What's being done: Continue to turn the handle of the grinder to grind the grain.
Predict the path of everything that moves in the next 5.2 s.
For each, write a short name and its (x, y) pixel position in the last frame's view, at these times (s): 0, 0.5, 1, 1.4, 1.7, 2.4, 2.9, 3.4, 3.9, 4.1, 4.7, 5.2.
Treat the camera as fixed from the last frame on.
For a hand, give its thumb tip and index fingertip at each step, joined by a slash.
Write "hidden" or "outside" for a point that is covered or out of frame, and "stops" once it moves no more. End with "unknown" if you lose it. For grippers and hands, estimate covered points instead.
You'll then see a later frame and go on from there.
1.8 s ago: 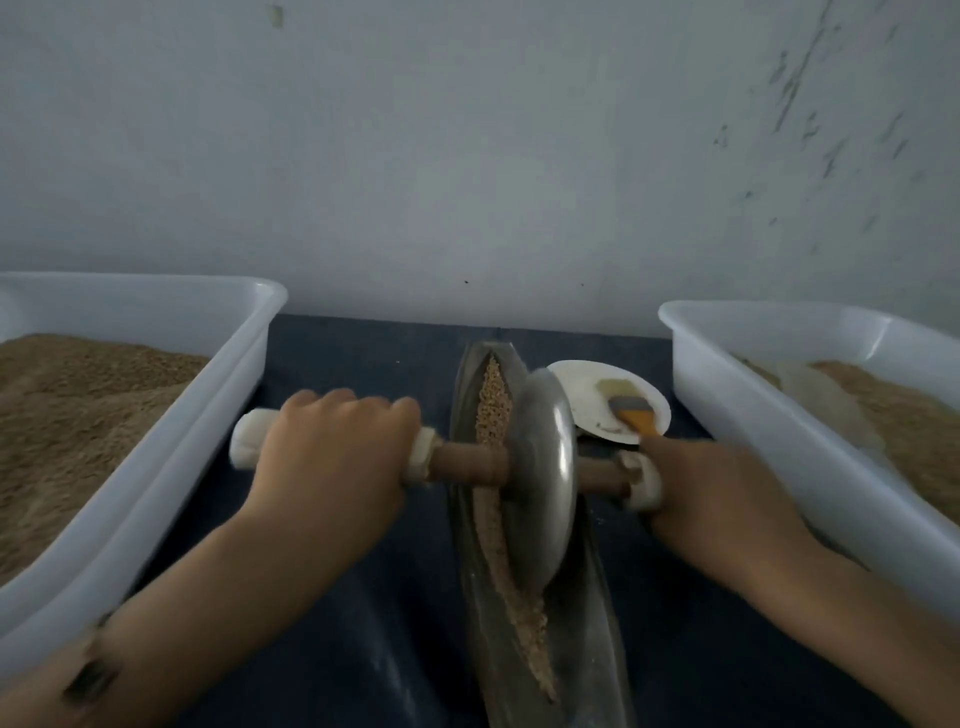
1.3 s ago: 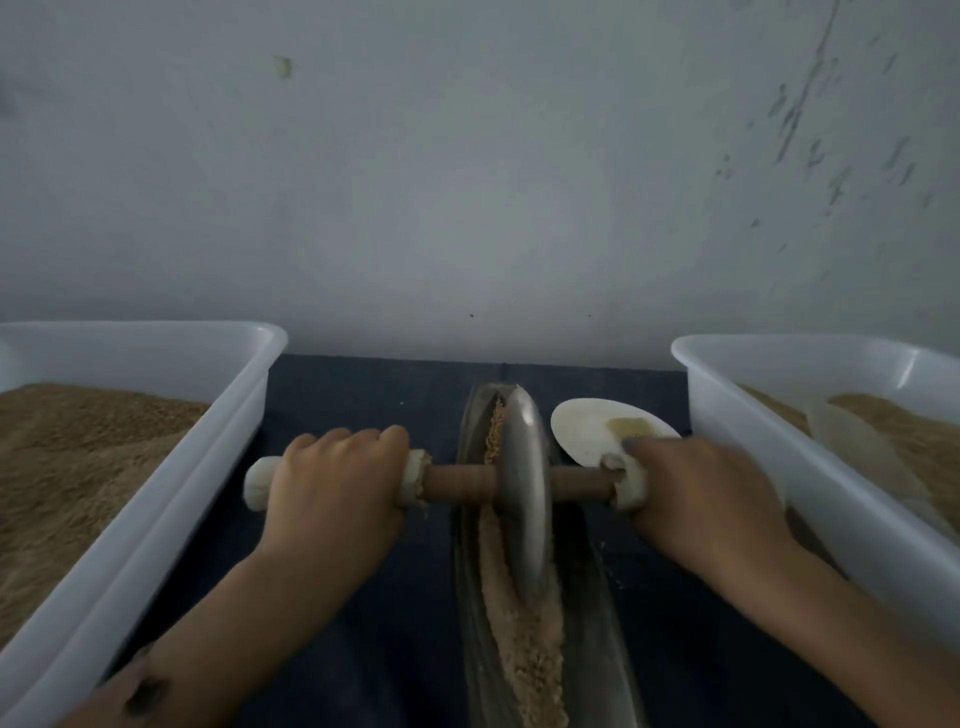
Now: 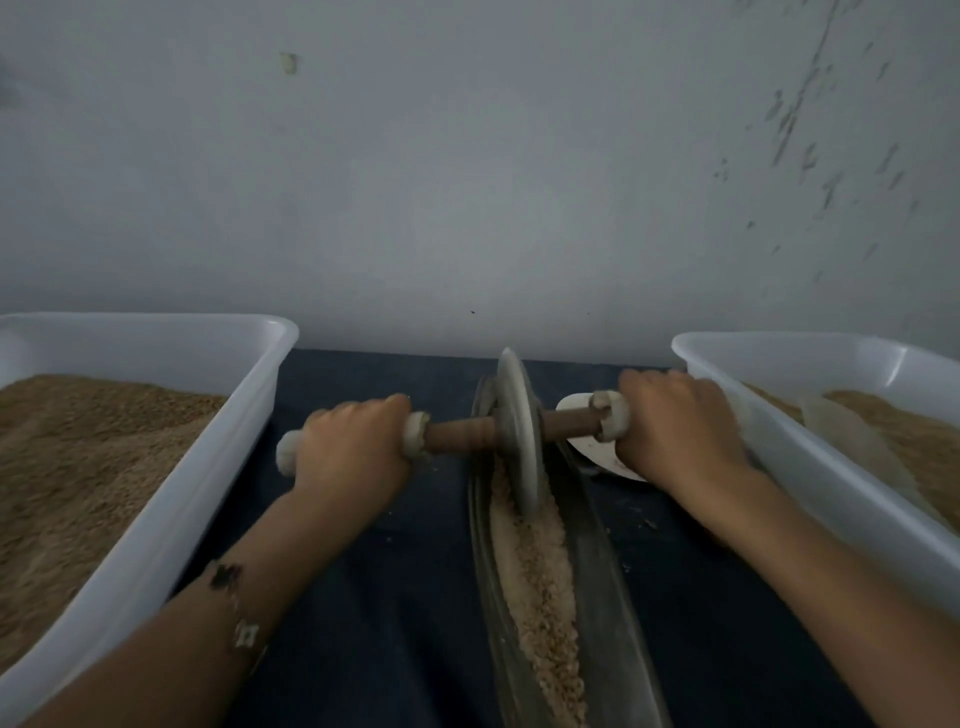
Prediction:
metal grinding wheel with wooden handles: (519, 431) (553, 518) (546, 484) (518, 443) (545, 533) (524, 444) (540, 456) (598, 604) (512, 426) (522, 429) (590, 598) (528, 432)
left hand: (399, 431)/(396, 427) (398, 550)/(397, 519) (398, 493)/(396, 476) (391, 451)/(386, 447) (383, 531)/(361, 537) (396, 448)/(399, 436) (411, 443)/(416, 423) (368, 639)/(389, 601) (402, 430)/(401, 422) (404, 427)/(405, 419) (353, 679)/(377, 615) (399, 426)/(402, 416)
right hand: (629, 421)/(631, 412) (668, 538)/(663, 509) (643, 484)/(637, 464) (648, 435)/(642, 426) (711, 557)/(704, 522) (612, 437)/(616, 424) (624, 458)/(623, 449) (673, 645)/(698, 603) (598, 423)/(604, 409) (599, 430)/(610, 419) (736, 637)/(735, 607) (622, 435)/(624, 427)

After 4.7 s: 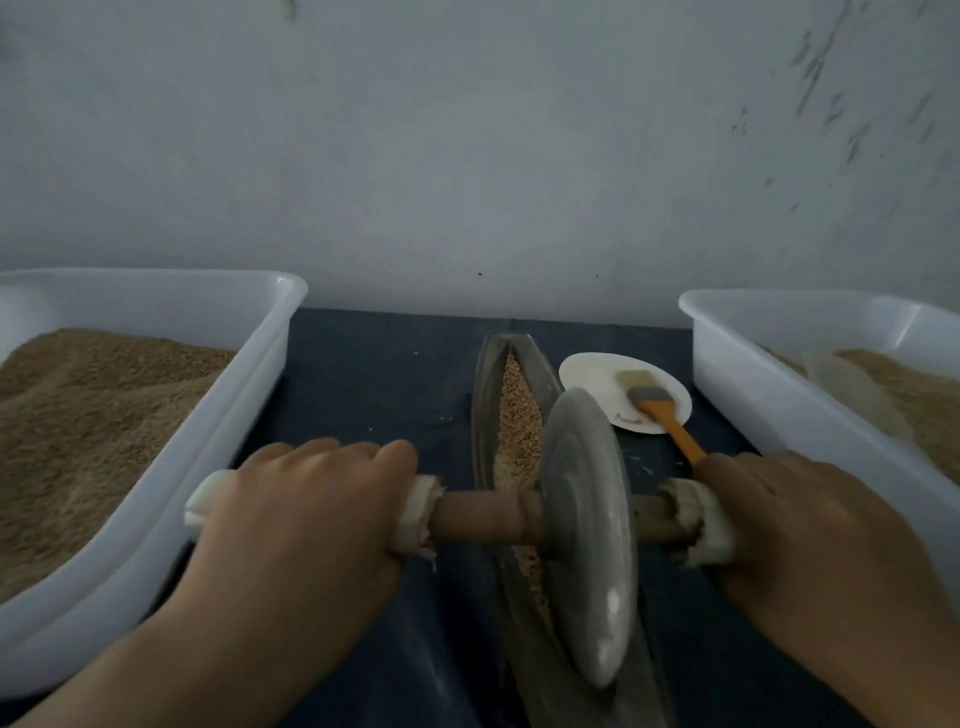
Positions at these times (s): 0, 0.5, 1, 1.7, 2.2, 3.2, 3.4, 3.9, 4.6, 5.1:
metal grinding wheel with wooden handles: (585, 528) (532, 383) (563, 521) (523, 387) (584, 534) (549, 475) (590, 526) (522, 396) (570, 510) (521, 408)
left hand: (367, 594)/(387, 533) (407, 376)/(409, 366) (393, 508)/(371, 505) (401, 387)/(401, 375) (356, 602)/(377, 541) (413, 493)/(399, 464) (348, 601)/(358, 545) (403, 403)/(390, 393) (387, 507)/(363, 503) (393, 408)/(386, 406)
right hand: (723, 569)/(722, 539) (624, 388)/(626, 379) (719, 539)/(714, 507) (628, 381)/(620, 371) (727, 621)/(720, 535) (673, 510)/(657, 471) (682, 531)/(709, 507) (640, 379)/(632, 370) (710, 512)/(713, 502) (676, 416)/(664, 399)

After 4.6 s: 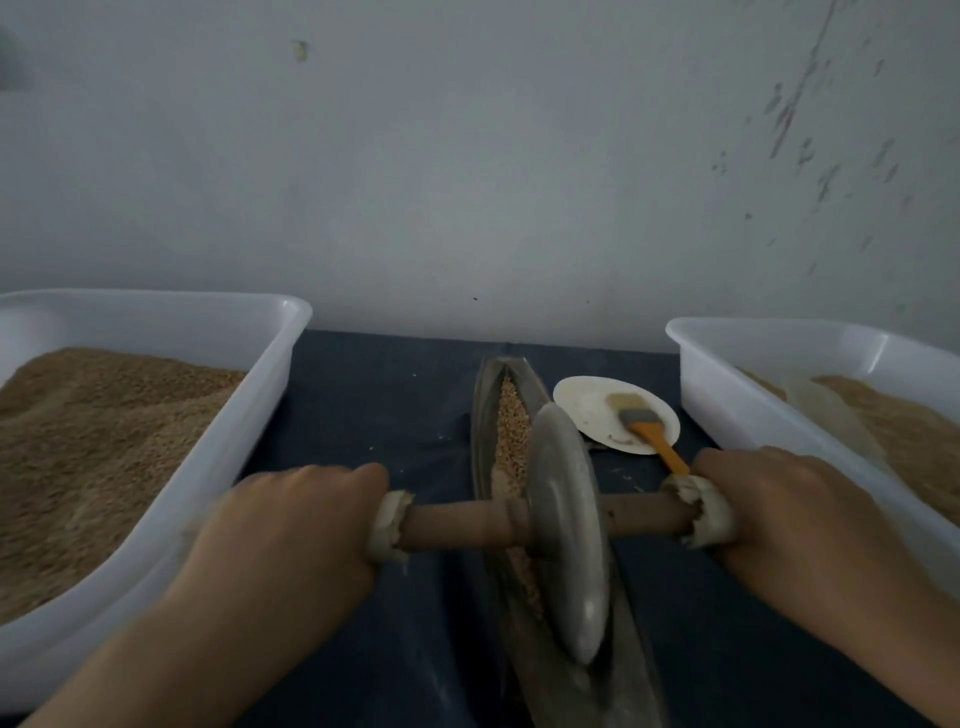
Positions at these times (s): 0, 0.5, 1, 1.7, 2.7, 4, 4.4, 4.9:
metal grinding wheel with wooden handles: (567, 525) (518, 428) (581, 538) (522, 450) (531, 422) (532, 452) (567, 540) (529, 390)
left hand: (391, 523)/(370, 518) (394, 428)/(389, 425) (349, 597)/(370, 530) (380, 465)/(377, 464) (388, 418)/(388, 407) (388, 465)/(377, 457) (331, 634)/(348, 569) (386, 385)/(390, 373)
right hand: (699, 529)/(701, 518) (666, 437)/(654, 420) (729, 589)/(718, 547) (667, 451)/(659, 432) (646, 418)/(637, 414) (662, 457)/(658, 439) (733, 544)/(729, 523) (644, 390)/(642, 388)

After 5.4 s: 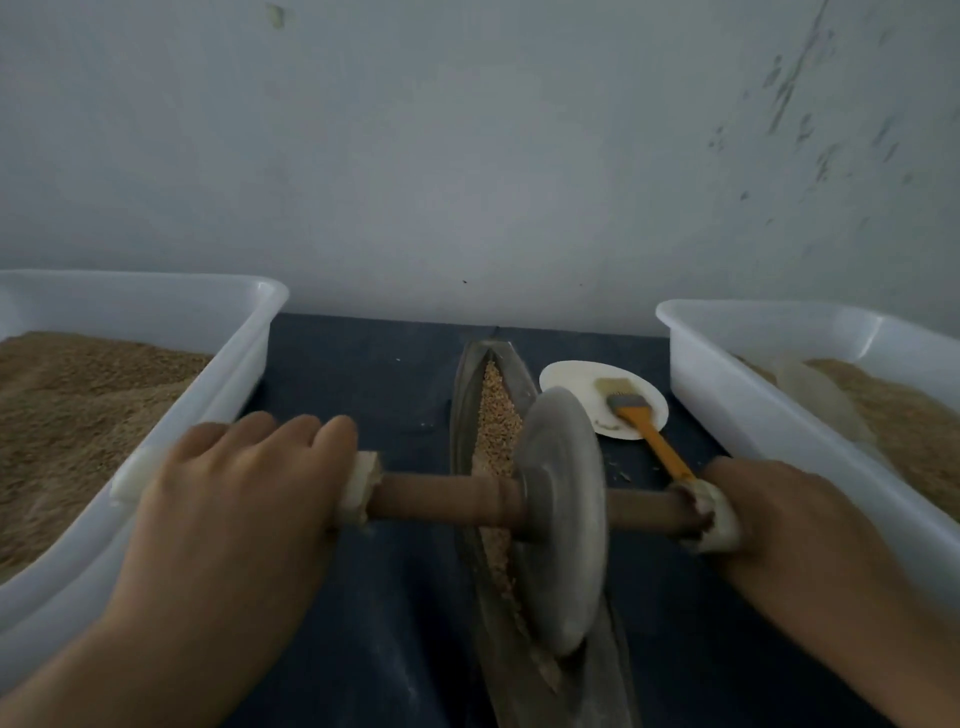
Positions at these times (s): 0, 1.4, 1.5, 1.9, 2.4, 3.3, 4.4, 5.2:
metal grinding wheel with wooden handles: (559, 513) (530, 493) (520, 452) (515, 411) (553, 526) (561, 525) (551, 537) (509, 413)
left hand: (288, 535)/(316, 511) (332, 489)/(327, 480) (338, 462)/(332, 458) (362, 405)/(359, 390) (296, 571)/(308, 536) (345, 577)/(362, 532) (348, 564)/(352, 549) (391, 406)/(382, 403)
right hand: (673, 525)/(680, 517) (704, 500)/(699, 482) (684, 464)/(680, 448) (658, 410)/(654, 410) (744, 556)/(741, 528) (682, 567)/(691, 530) (702, 598)/(686, 531) (612, 412)/(616, 408)

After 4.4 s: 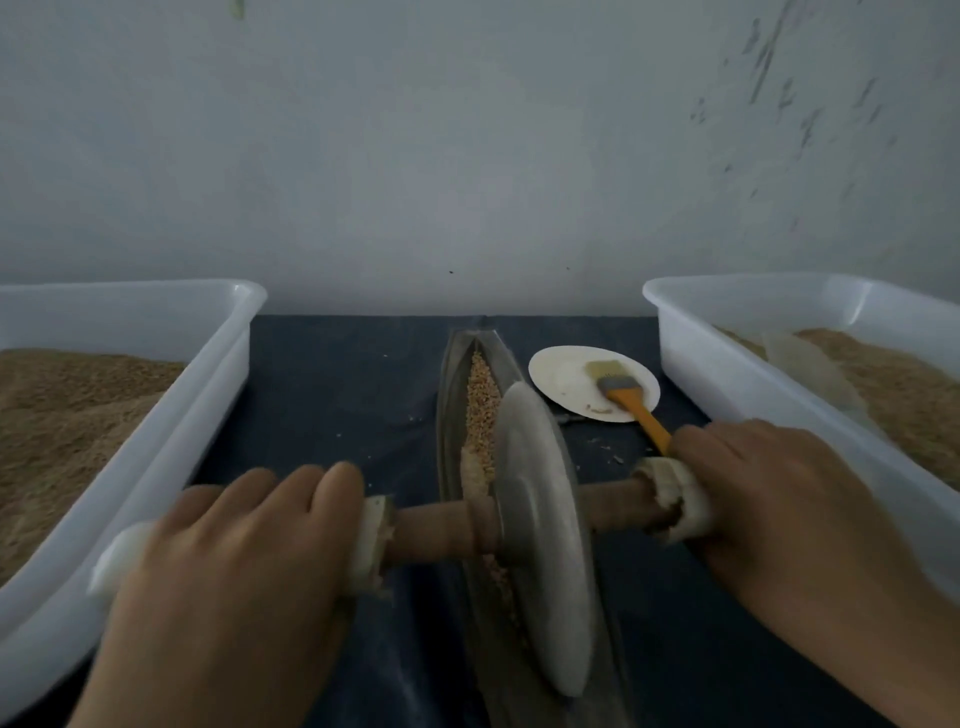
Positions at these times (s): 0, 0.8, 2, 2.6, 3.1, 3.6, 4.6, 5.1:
metal grinding wheel with wooden handles: (542, 528) (497, 404) (494, 425) (509, 419) (500, 424) (494, 439) (520, 470) (482, 397)
left hand: (336, 568)/(335, 555) (376, 404)/(365, 401) (369, 438)/(358, 434) (365, 429)/(359, 418) (371, 425)/(362, 425) (370, 458)/(351, 461) (332, 513)/(340, 491) (359, 412)/(352, 410)
right hand: (698, 579)/(678, 514) (601, 396)/(605, 391) (616, 422)/(616, 406) (608, 417)/(606, 406) (610, 416)/(609, 407) (617, 434)/(611, 416) (659, 496)/(655, 467) (612, 382)/(597, 365)

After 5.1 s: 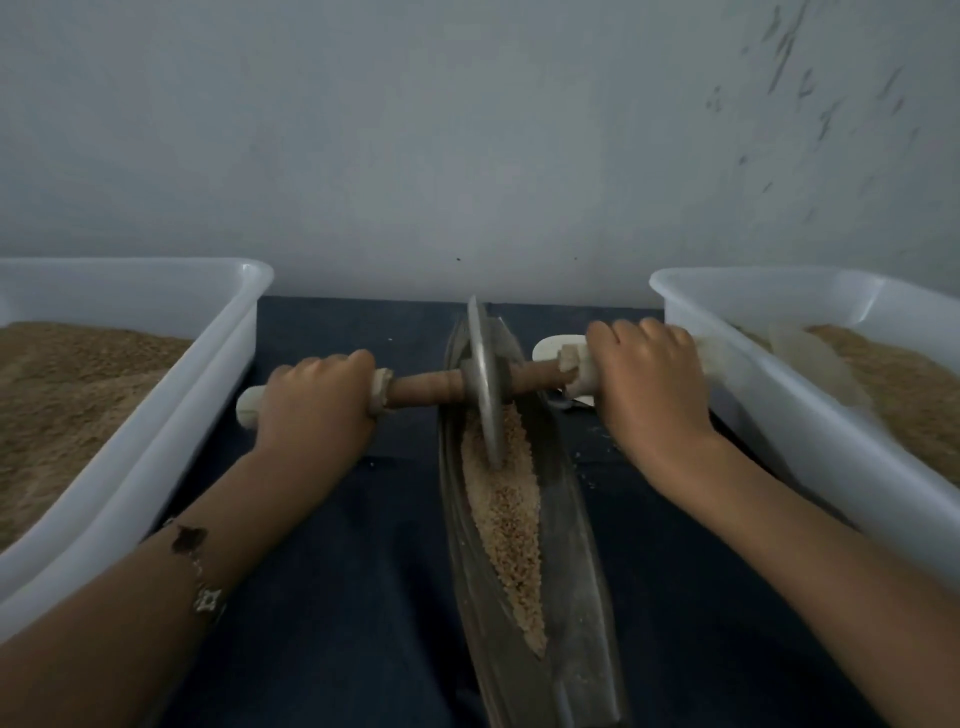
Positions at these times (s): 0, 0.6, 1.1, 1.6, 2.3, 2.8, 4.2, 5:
metal grinding wheel with wooden handles: (485, 381) (522, 462) (478, 381) (558, 524) (493, 344) (548, 518) (516, 422) (552, 510)
left hand: (363, 393)/(356, 390) (325, 478)/(347, 459) (372, 393)/(362, 385) (332, 496)/(320, 522) (372, 343)/(371, 338) (319, 555)/(321, 529) (350, 453)/(365, 418) (315, 572)/(335, 499)
right hand: (615, 371)/(600, 353) (665, 509)/(651, 467) (613, 367)/(597, 345) (716, 454)/(730, 486) (616, 343)/(610, 339) (667, 528)/(661, 488) (637, 431)/(632, 417) (684, 528)/(712, 502)

